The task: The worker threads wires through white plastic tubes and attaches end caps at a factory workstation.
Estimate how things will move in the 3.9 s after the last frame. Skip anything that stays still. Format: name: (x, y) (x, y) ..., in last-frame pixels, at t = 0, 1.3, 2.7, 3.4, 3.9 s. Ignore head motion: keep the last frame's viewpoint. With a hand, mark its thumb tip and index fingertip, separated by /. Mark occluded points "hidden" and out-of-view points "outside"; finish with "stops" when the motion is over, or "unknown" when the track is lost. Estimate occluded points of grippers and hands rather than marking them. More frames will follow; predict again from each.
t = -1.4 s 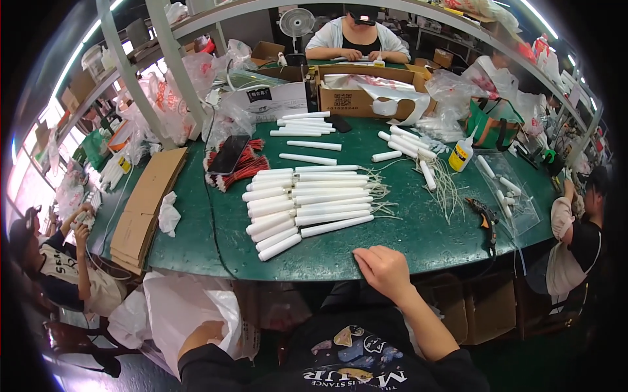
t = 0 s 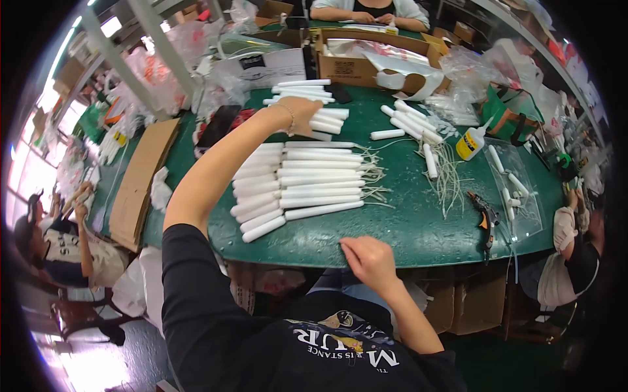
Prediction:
long white plastic tube: hidden hidden (359, 202) (295, 188) (290, 202)
short white handle with wires: hidden (412, 90) (401, 286) (422, 292) (433, 286)
bunch of white plastic tubes: (319, 120) (310, 116) (303, 115) stops
left hand: (304, 129)/(310, 113) (294, 125)/(295, 117) (395, 232)/(403, 238) (335, 199)/(348, 201) (326, 209)/(342, 206)
right hand: (347, 247)/(347, 243) (423, 105)/(431, 102) (429, 315)/(416, 248) (421, 262)/(418, 260) (435, 255)/(431, 249)

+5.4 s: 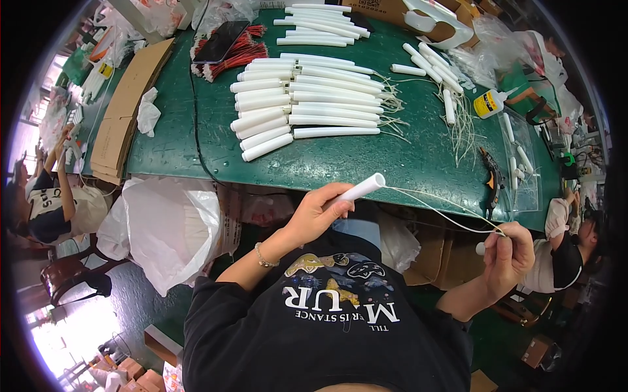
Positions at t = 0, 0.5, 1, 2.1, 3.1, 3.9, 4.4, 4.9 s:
long white plastic tube: (357, 190) (363, 207) (365, 208) (362, 206) (374, 145) (332, 108) (312, 93) (312, 93)
short white handle with wires: (486, 248) hidden hidden hidden (424, 202) (247, 90) stops
short white handle with wires: hidden hidden hidden hidden hidden hidden (433, 58) (481, 33)
short white handle with wires: (408, 70) (408, 70) (408, 70) (408, 70) (408, 70) (408, 70) (408, 70) (409, 38)
left hand: (347, 203)/(355, 191) (350, 211)/(355, 200) (359, 210)/(360, 198) (364, 208)/(366, 195) (292, 108)/(323, 115) (383, 41)/(383, 38) (390, 100)/(388, 95) (390, 98)/(395, 89)
right hand: (502, 239)/(504, 229) (436, 206)/(435, 196) (422, 205)/(418, 197) (414, 207)/(411, 199) (417, 173)/(414, 158) (393, 128)/(389, 117) (429, 75)/(430, 70) (463, 37)/(467, 37)

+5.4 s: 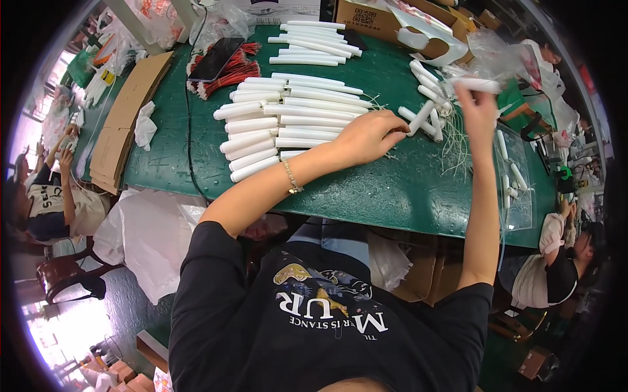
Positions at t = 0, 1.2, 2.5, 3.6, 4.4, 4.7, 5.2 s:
long white plastic tube: hidden hidden hidden (331, 31) (362, 174) (365, 172) (354, 166)
short white handle with wires: (474, 86) (479, 142) (439, 241) (443, 226) (464, 248) (462, 250) (450, 261)
left hand: (402, 136)/(405, 131) (431, 137)/(432, 121) (356, 166)/(350, 171) (336, 28)/(333, 12) (328, 151)/(325, 150) (330, 152)/(329, 152) (319, 146)/(318, 143)
right hand: (451, 93)/(454, 89) (463, 140)/(463, 127) (453, 205)/(450, 199) (487, 189)/(479, 180) (532, 225)/(529, 208) (528, 224)/(523, 213) (479, 228)/(477, 223)

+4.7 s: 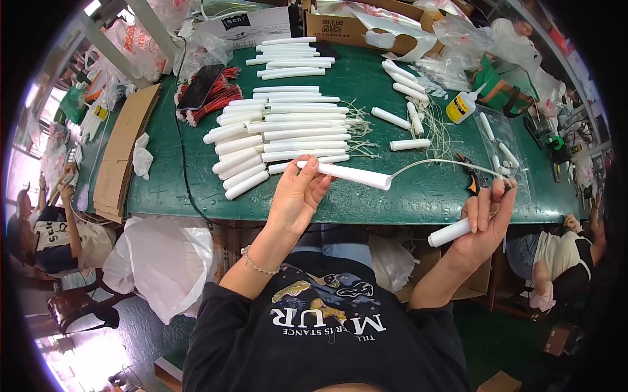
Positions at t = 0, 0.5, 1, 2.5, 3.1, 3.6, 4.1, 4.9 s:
long white plastic tube: (346, 173) (335, 169) (339, 168) (310, 151) (303, 147) (304, 145) (304, 151) (298, 151)
short white handle with wires: (451, 232) (444, 247) (404, 237) (368, 232) (357, 240) (356, 242) (355, 243) (351, 246)
left hand: (311, 159)/(311, 160) (299, 155)/(299, 153) (303, 154)/(295, 141) (271, 133)/(276, 113) (244, 118)/(276, 105) (248, 114)/(279, 106) (247, 110)/(282, 105) (237, 115)/(271, 103)
right hand: (515, 194)/(507, 183) (469, 209)/(465, 205) (410, 194)/(410, 187) (382, 188)/(372, 189) (365, 193)/(354, 198) (358, 197)/(348, 206) (354, 203)/(347, 212) (357, 197)/(349, 195)

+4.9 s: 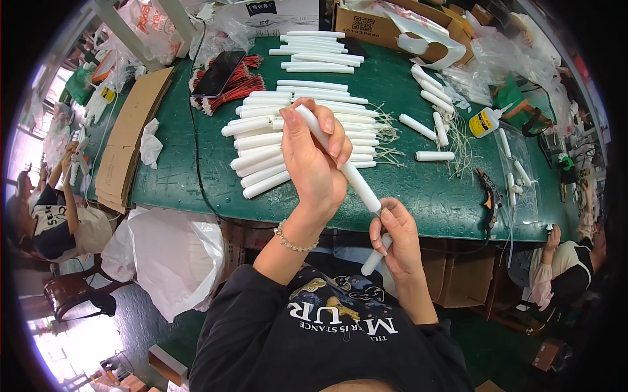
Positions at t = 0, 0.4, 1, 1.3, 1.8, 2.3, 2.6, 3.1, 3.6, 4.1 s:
long white plastic tube: (339, 159) (340, 156) (393, 240) (406, 263) (384, 238) (351, 197) (340, 209) (278, 231) (292, 223) (314, 225)
short white handle with wires: (376, 257) (374, 253) hidden hidden hidden (374, 251) (377, 257) (362, 244) (345, 229) (368, 237)
left hand: (274, 112)/(312, 102) (285, 114)/(319, 101) (374, 246)/(405, 233) (392, 280)/(416, 257) (392, 249)/(399, 225) (300, 182)/(334, 162) (282, 213)/(312, 192) (163, 275)/(170, 258) (214, 241)/(227, 233) (289, 242)/(292, 233)
right hand: (386, 208)/(377, 205) (383, 204)/(378, 205) (382, 204)/(376, 202) (383, 206)/(377, 201) (389, 201)/(379, 198) (405, 205)/(379, 192) (398, 199)/(385, 201) (312, 191)/(310, 187) (322, 179)/(324, 180) (356, 182)/(353, 185)

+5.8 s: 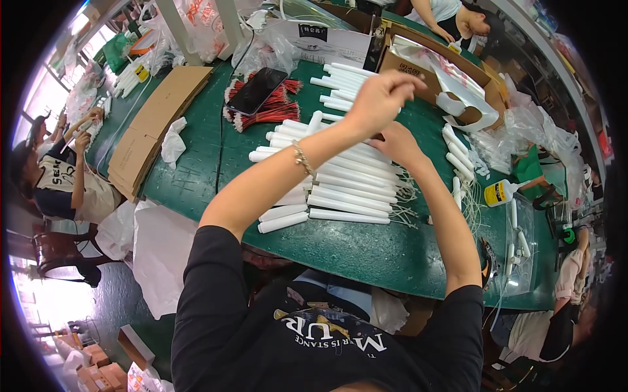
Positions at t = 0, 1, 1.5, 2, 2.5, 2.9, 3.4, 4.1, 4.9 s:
long white plastic tube: (355, 125) (370, 148) stops
long white plastic tube: hidden (432, 138) (432, 147) (407, 193) (372, 242) (372, 246) (376, 251) (425, 207) (418, 173)
short white handle with wires: (446, 223) (446, 223) (446, 223) (444, 222) (542, 176) (546, 188) (479, 211) (435, 259) (428, 263)
left hand: (409, 86)/(420, 83) (318, 122)/(328, 123) (327, 129)/(327, 125) (399, 215)/(399, 203) (374, 261)/(378, 254) (388, 266)/(386, 262) (396, 267)/(396, 267) (425, 228)/(426, 222) (445, 199)/(441, 192)
right hand: (375, 143)/(376, 137) (465, 150)/(463, 148) (469, 162)/(465, 158) (457, 217)/(457, 202) (533, 183)/(537, 177) (544, 197)/(542, 188) (489, 212)/(491, 208) (437, 272)/(442, 263) (463, 214)/(467, 213)

